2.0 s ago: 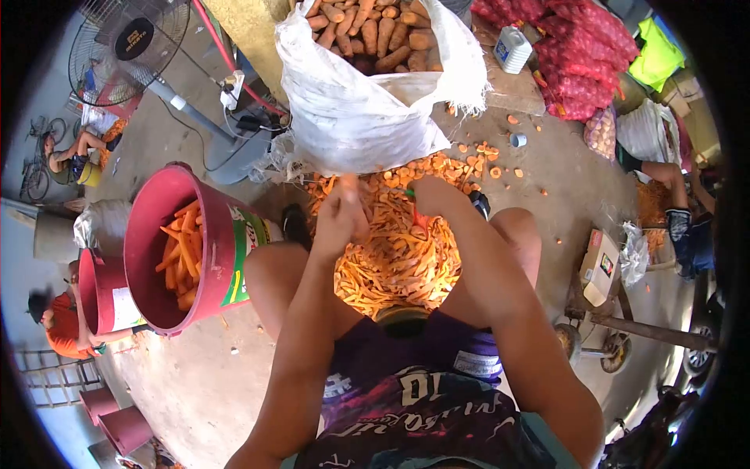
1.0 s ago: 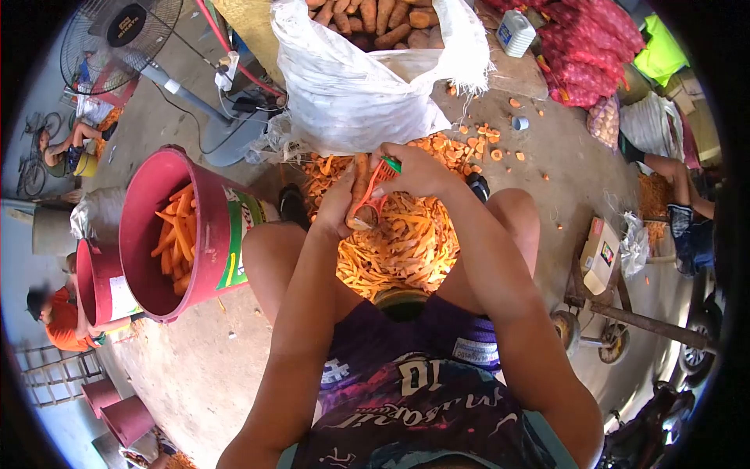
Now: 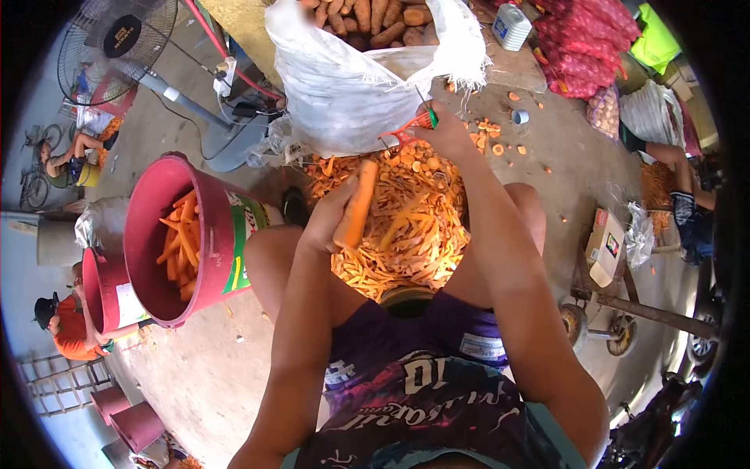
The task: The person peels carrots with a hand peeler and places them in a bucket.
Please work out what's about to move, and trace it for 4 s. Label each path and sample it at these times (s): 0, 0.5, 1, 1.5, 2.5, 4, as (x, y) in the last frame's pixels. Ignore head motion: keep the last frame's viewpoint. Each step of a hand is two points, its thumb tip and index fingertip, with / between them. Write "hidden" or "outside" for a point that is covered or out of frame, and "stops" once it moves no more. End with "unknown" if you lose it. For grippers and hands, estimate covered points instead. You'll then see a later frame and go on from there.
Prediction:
orange-red hand peeler: (407, 130) (373, 186) (395, 131) (379, 164) (389, 140) (370, 188)
small green-handled knife: (429, 113) (389, 164) (419, 120) (398, 147) (413, 130) (383, 170)
slender carrot: (359, 205) (357, 193) (347, 197) (356, 197) (342, 196) (347, 196)
left hand: (352, 178)/(371, 179) (347, 166)/(367, 164) (333, 167)/(352, 173) (347, 167)/(367, 168) (328, 169)/(348, 175) (335, 168)/(355, 171)
right hand: (408, 134)/(422, 112) (374, 192)/(372, 166) (397, 137)/(404, 119) (380, 175)/(382, 151) (392, 145)/(399, 125) (370, 200)/(367, 174)

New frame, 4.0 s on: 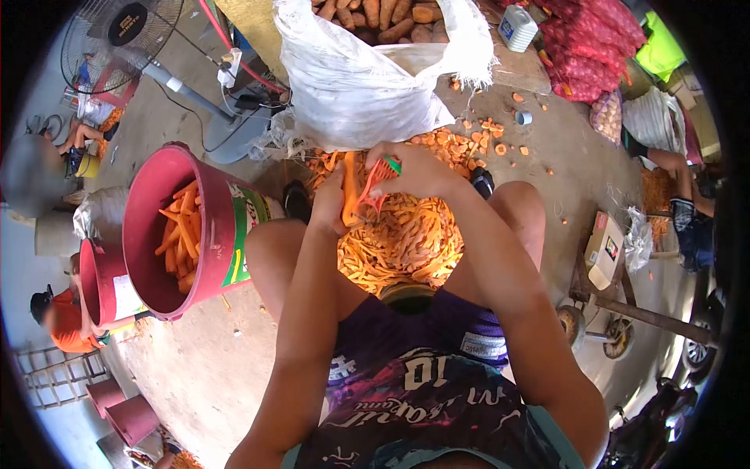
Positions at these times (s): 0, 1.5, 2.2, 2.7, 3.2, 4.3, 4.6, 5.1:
orange-red hand peeler: (376, 182) (379, 179) (396, 143) (395, 173) (376, 187) (422, 177) (422, 163) (432, 167)
small green-handled knife: (390, 164) (393, 160) (422, 130) (406, 153) (377, 170) (401, 161) (405, 142) (409, 147)
slender carrot: (353, 190) (359, 191) (364, 204) (346, 195) (359, 175) hidden hidden hidden
left hand: (341, 161)/(361, 165) (351, 163)/(372, 170) (360, 170)/(378, 182) (331, 160)/(364, 173) (364, 168)/(368, 173) (401, 10)/(402, 15) (450, 29)/(442, 28) (442, 25)/(426, 28)
right hand: (377, 194)/(374, 168) (381, 190)/(379, 161) (399, 151)/(408, 126) (407, 165)/(400, 149) (385, 176)/(380, 163) (429, 166)/(421, 166) (427, 146)/(422, 148) (433, 150)/(427, 150)

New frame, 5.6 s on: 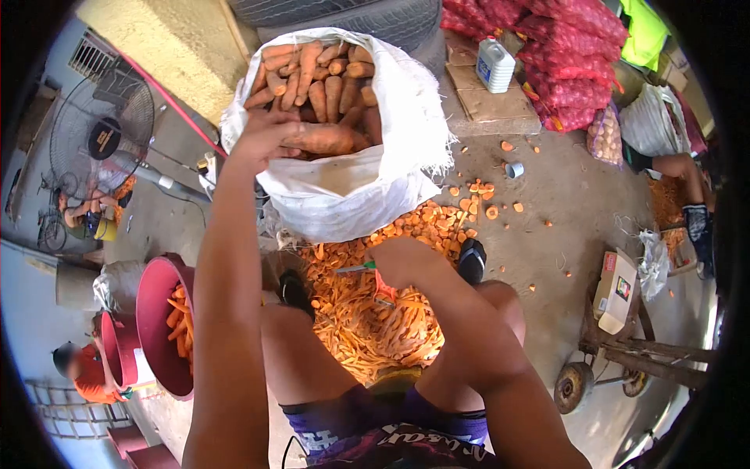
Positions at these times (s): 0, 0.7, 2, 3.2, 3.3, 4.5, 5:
orange-red hand peeler: (384, 288) (337, 309) (352, 310) (327, 308) (327, 306) (357, 248) (322, 307)
small green-handled knife: (360, 267) (338, 288) (351, 280) (336, 287) (338, 285) (374, 226) (333, 289)
large thick carrot: (321, 140) (303, 314) (288, 325) (319, 313) (319, 313) (310, 327) (310, 315)
left hand: (299, 125)/(298, 122) (294, 299)/(298, 288) (259, 302)/(292, 290) (302, 295)/(310, 278) (304, 295)/(313, 278) (298, 310)/(314, 290) (292, 294)/(311, 286)
right hand: (386, 270)/(380, 267) (339, 297)/(335, 286) (355, 304)/(354, 288) (327, 319)/(327, 284) (326, 315)/(327, 279) (355, 255)/(370, 222) (322, 319)/(322, 287)

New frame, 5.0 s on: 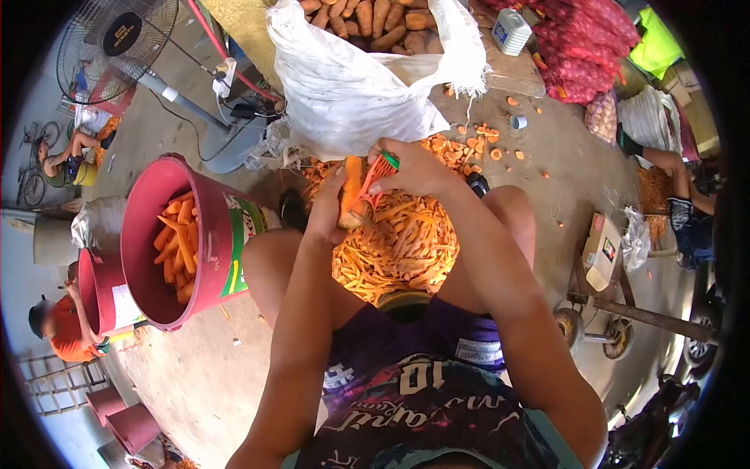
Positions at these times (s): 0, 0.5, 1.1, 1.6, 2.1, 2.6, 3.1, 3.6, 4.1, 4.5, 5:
orange-red hand peeler: (374, 179) (377, 171) (376, 177) (395, 140) (390, 149) (375, 182) (402, 132) (404, 130) (371, 186) (398, 136) (385, 159)
small green-handled knife: (389, 159) (400, 151) (397, 155) (419, 126) (412, 137) (389, 161) (421, 119) (425, 116) (386, 163) (420, 124) (405, 145)
large thick carrot: (353, 193) (342, 190) (340, 192) (350, 201) (355, 203) (351, 196) (351, 211) (349, 209) (349, 194) (349, 208) (352, 202)
left hand: (339, 166)/(356, 165) (328, 169)/(343, 169) (328, 170)/(342, 172) (339, 177)/(354, 175) (340, 173)/(358, 173) (339, 172)/(357, 171) (344, 183)/(360, 181) (346, 179)/(360, 173) (340, 170)/(350, 161) (338, 180)/(354, 164) (345, 178)/(360, 172)
right hand: (374, 190)/(374, 159) (380, 178)/(384, 150) (379, 183)/(383, 155) (396, 148)/(406, 124) (388, 163)/(395, 136) (375, 193)/(372, 160) (397, 143)/(409, 120) (403, 137)/(417, 117) (372, 194)/(370, 163) (397, 144)/(409, 121) (384, 171)/(391, 144)

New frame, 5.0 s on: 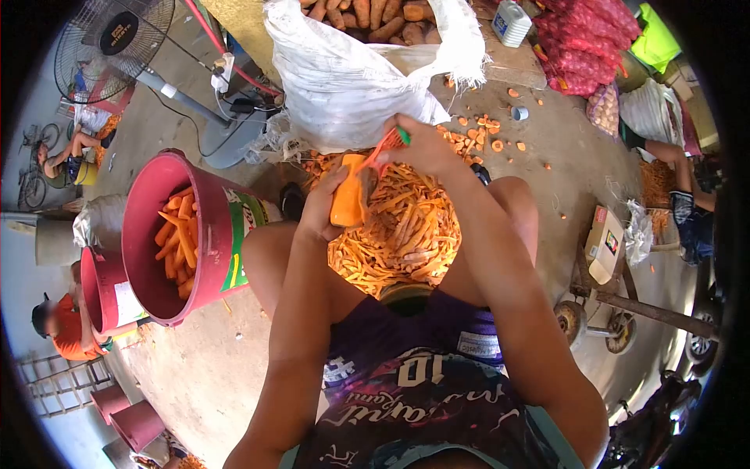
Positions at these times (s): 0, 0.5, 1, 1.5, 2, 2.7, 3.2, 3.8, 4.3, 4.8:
orange-red hand peeler: (383, 149) (367, 177) (388, 135) (396, 132) (378, 160) (398, 133) (394, 174) (366, 182) (390, 187) (373, 181)
small green-handled knife: (403, 135) (384, 156) (409, 122) (418, 119) (395, 141) (417, 122) (395, 148) (354, 170) (384, 159) (368, 163)
large thick carrot: (350, 192) (344, 187) (337, 187) (352, 201) (352, 193) (355, 200) (326, 193) (343, 189) (351, 204) (348, 175)
left hand: (343, 168)/(358, 162) (332, 161)/(347, 157) (320, 159)/(341, 155) (343, 171)/(364, 170) (344, 167)/(363, 169) (344, 169)/(366, 175) (288, 158)/(330, 151) (309, 157)/(352, 155) (323, 161)/(367, 170) (365, 167)/(358, 159)
right hand: (383, 160)/(389, 134) (367, 187)/(368, 153) (385, 145)/(397, 122) (394, 141)/(404, 118) (378, 168)/(381, 139) (391, 149)/(400, 121) (404, 167)/(396, 149) (367, 181)/(362, 161) (395, 178)/(387, 167) (382, 173)/(373, 156)

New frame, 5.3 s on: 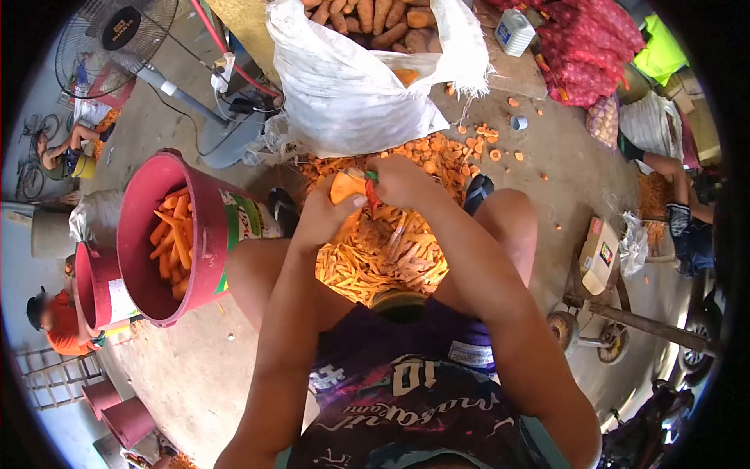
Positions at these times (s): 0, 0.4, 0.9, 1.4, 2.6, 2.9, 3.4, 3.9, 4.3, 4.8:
orange-red hand peeler: (371, 195) (374, 190) (406, 201) (369, 187) (421, 186) (413, 179) (418, 168) (425, 155) (377, 163) (381, 202)
small green-handled knife: (364, 175) (368, 167) (394, 169) (369, 163) (406, 163) (393, 163) (401, 150) (424, 133) (385, 147) (374, 172)
large thick carrot: (348, 190) (334, 192) (361, 209) (344, 196) (175, 254) stops
unpeeled carrot: hidden hidden hidden hidden (429, 25) (429, 32) (398, 24) (355, 17) (343, 147) (322, 178)
left hand: (365, 198)/(356, 182) (348, 193)/(331, 168) (375, 205)/(365, 175) (347, 178)/(341, 164) (263, 99)/(262, 77) (423, 31)/(422, 23) (451, 47)/(444, 32) (350, 34)/(351, 25) (355, 145)/(355, 152) (317, 163)/(336, 164)
right hand: (378, 186)/(372, 171) (385, 182)/(379, 171) (402, 178)/(403, 171) (384, 178)/(379, 166) (430, 170)/(423, 165) (419, 165)/(415, 161) (424, 154)/(422, 151) (438, 141)/(426, 134) (389, 153)/(383, 141) (383, 190)/(383, 176)

